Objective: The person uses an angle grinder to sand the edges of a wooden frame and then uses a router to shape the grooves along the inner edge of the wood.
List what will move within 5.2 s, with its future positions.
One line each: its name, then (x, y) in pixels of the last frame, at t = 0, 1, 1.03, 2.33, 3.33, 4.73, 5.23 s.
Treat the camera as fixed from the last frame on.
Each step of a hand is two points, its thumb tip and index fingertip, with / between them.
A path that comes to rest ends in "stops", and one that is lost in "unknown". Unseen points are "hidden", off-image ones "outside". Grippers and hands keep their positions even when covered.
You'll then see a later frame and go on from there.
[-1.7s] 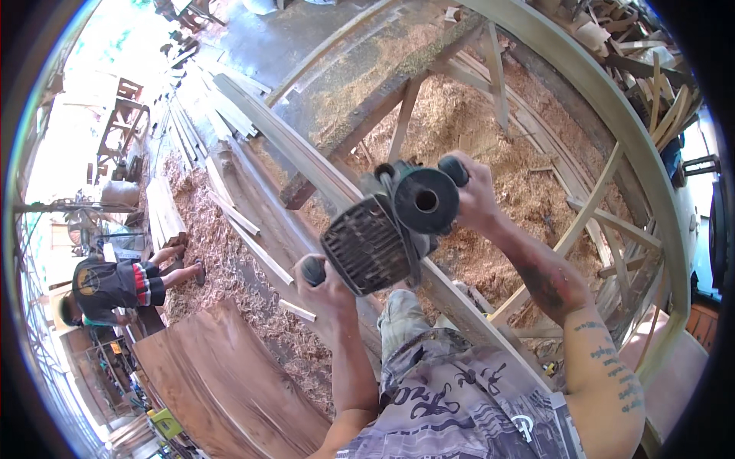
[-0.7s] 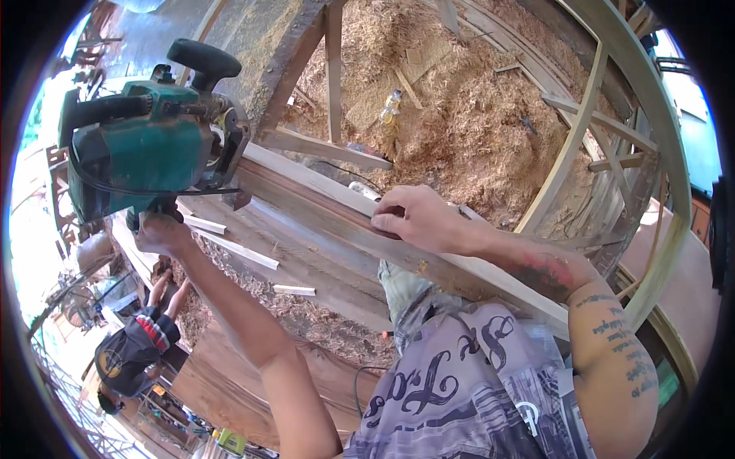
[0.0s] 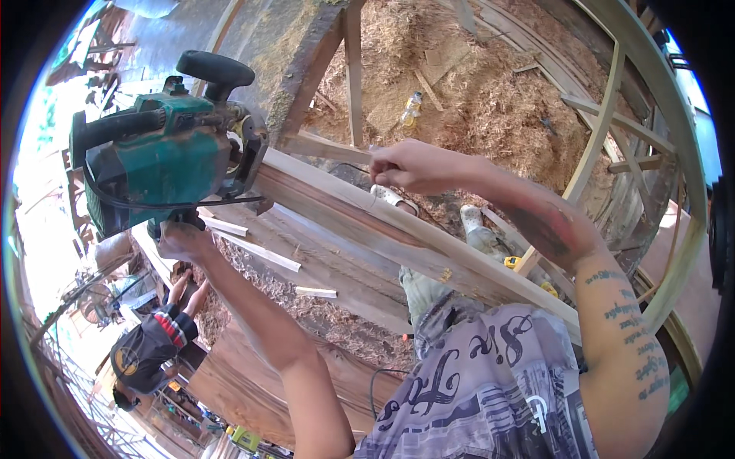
green plunge router: (167, 155) (164, 158) (165, 156) (164, 152) (141, 183) (170, 152) (189, 145)
left hand: (182, 209)/(176, 216) (182, 208)/(172, 212) (180, 209)/(174, 212) (177, 208)/(173, 209) (171, 236)/(165, 240) (180, 199)/(182, 196) (185, 207)/(190, 206)
right hand: (379, 187)/(381, 177) (368, 204)/(361, 202) (367, 202)/(362, 200) (400, 171)/(402, 166) (350, 164)/(349, 169) (171, 80)/(176, 75) (190, 73)/(209, 74)

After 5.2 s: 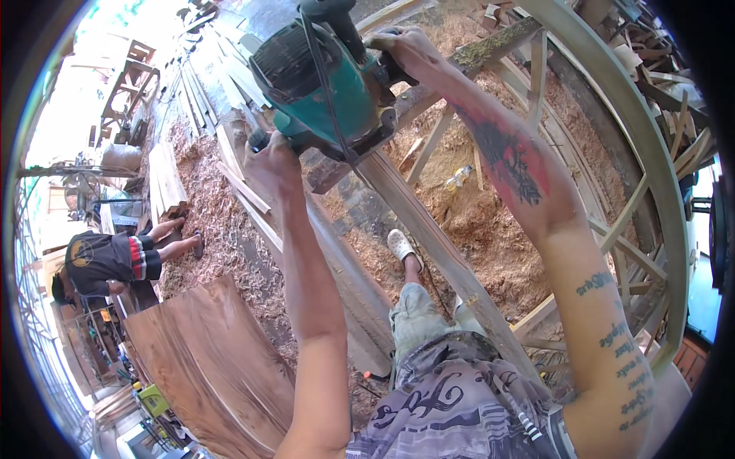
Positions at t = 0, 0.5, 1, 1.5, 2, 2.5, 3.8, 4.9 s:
green plunge router: (324, 90) (365, 115) (411, 158) (437, 187) (497, 239) (522, 284) (538, 357) (505, 299)
left hand: (277, 136)/(279, 138) (309, 166)/(304, 165) (345, 204)/(340, 204) (372, 225)/(366, 226) (415, 272)/(407, 272) (447, 309)/(438, 307) (468, 366)/(465, 363) (436, 335)/(434, 333)
right hand: (369, 39)/(375, 51) (421, 82)/(405, 75) (458, 118)/(450, 115) (492, 147)/(488, 146) (539, 195)/(536, 198) (565, 250)/(560, 254) (579, 314)/(581, 313) (553, 260)/(552, 249)

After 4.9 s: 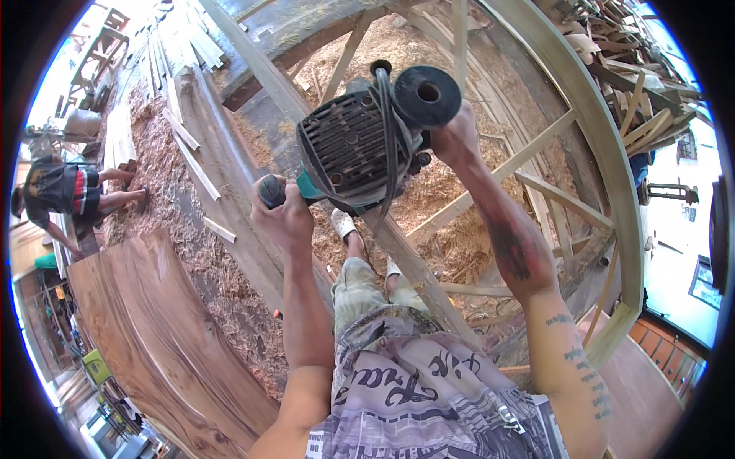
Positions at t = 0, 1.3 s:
green plunge router: (358, 147) (301, 89)
left hand: (286, 184)/(284, 183) (252, 133)/(254, 132)
right hand: (409, 107)/(416, 109) (355, 54)/(356, 51)

